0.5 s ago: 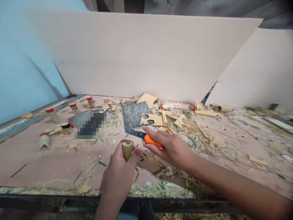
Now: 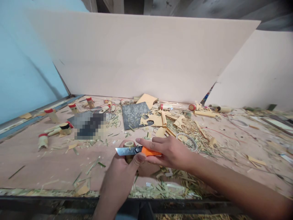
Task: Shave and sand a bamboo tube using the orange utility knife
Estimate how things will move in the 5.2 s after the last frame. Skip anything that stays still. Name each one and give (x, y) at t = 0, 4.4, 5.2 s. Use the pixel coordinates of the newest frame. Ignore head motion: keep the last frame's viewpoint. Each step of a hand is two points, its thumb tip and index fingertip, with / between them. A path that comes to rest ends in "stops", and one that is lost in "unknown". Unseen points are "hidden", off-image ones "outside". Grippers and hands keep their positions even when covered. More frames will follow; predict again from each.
orange utility knife: (143, 151) (145, 138) (148, 132)
right hand: (146, 160)/(137, 140) (146, 146)/(142, 128) (148, 138)/(147, 126)

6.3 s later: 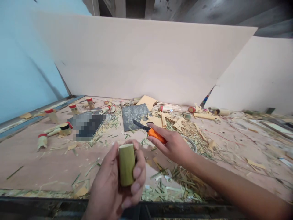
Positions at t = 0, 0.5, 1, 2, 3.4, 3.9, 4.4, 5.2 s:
orange utility knife: (150, 131) (150, 131) (146, 141) (140, 154) (147, 137) (139, 155) (143, 144) (144, 139)
short green bamboo tube: (127, 164) (131, 151) (127, 151) (125, 153) (126, 153) (127, 154) (125, 155) (128, 152)
left hand: (117, 142)/(139, 155) (136, 153)/(135, 139) (137, 154)/(133, 144) (143, 154)/(134, 149) (133, 144)/(136, 152) (142, 156)/(138, 153) (139, 150)/(133, 156) (136, 148)/(137, 155)
right hand: (149, 138)/(148, 125) (150, 137)/(148, 125) (147, 149)/(142, 133) (142, 165)/(136, 142) (148, 145)/(145, 125) (143, 164)/(136, 143) (145, 153)/(140, 132) (145, 147)/(143, 129)

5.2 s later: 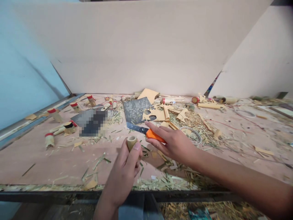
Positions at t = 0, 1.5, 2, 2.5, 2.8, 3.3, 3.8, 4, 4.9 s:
orange utility knife: (147, 133) (144, 145) (147, 139) (144, 146) (148, 133) (148, 136) (144, 149) (143, 151) (147, 134)
short green bamboo tube: (132, 146) (128, 152) (129, 147) (129, 153) (130, 150) (129, 149) stops
left hand: (139, 142)/(141, 149) (146, 146)/(137, 157) (139, 142)/(136, 144) (142, 146)/(138, 150) (142, 143)/(137, 152) (140, 144)/(136, 145) unknown
right hand: (148, 141)/(145, 122) (148, 154)/(140, 132) (148, 148)/(143, 126) (147, 156)/(140, 134) (149, 143)/(146, 122) (149, 144)/(144, 125) (148, 157)/(138, 136) (148, 160)/(137, 139) (149, 141)/(144, 124)

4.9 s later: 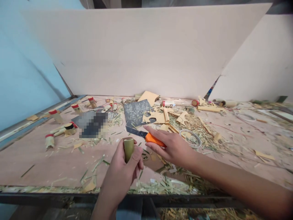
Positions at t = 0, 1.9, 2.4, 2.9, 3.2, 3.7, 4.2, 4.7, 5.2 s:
orange utility knife: (147, 137) (152, 126) (150, 132) (153, 126) (147, 143) (143, 151) (152, 125) (145, 148) (150, 129)
short green bamboo tube: (129, 149) hidden (142, 148) (135, 151) (132, 152) (130, 149) (131, 149) (130, 150) (129, 151)
right hand: (149, 144)/(144, 126) (152, 132)/(150, 121) (148, 147)/(149, 145) (153, 131)/(155, 138) (149, 153)/(145, 139) (148, 161)/(140, 139) (153, 132)/(152, 120) (149, 156)/(141, 136) (150, 139)/(149, 121)

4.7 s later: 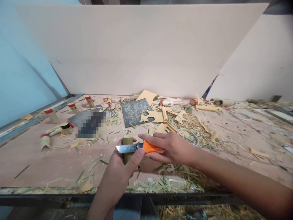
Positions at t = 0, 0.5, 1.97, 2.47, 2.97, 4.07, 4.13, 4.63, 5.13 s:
orange utility knife: (143, 147) (148, 128) (152, 123) (140, 151) (151, 124) (142, 151) (143, 150) (142, 148) (151, 125)
left hand: (142, 147)/(137, 145) (138, 143)/(136, 153) unknown
right hand: (147, 156)/(139, 135) (148, 138)/(147, 120) (152, 132)/(152, 116) (144, 161)/(136, 139) (152, 128)/(153, 119) (146, 161)/(137, 139) (145, 158)/(138, 136) (147, 156)/(139, 135) (151, 131)/(151, 115)

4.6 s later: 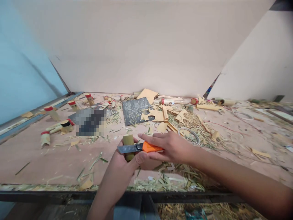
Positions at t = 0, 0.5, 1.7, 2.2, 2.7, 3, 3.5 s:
orange utility knife: (143, 147) (152, 124) (152, 122) (144, 148) (153, 122) (153, 123) (150, 127)
short green bamboo tube: (129, 147) (130, 148) (131, 150) (130, 150) (134, 147) (138, 151) (140, 147)
left hand: (146, 148)/(139, 144) (137, 141)/(139, 150) (144, 145)/(139, 151) (148, 151)/(141, 152) (145, 147)/(143, 145) (144, 149)/(147, 141) (134, 142)/(137, 134)
right hand: (148, 154)/(140, 134) (152, 130)/(153, 114) (152, 132)/(152, 114) (147, 160)/(138, 137) (153, 128)/(153, 114) (153, 128)/(153, 117) (150, 134)/(148, 123)

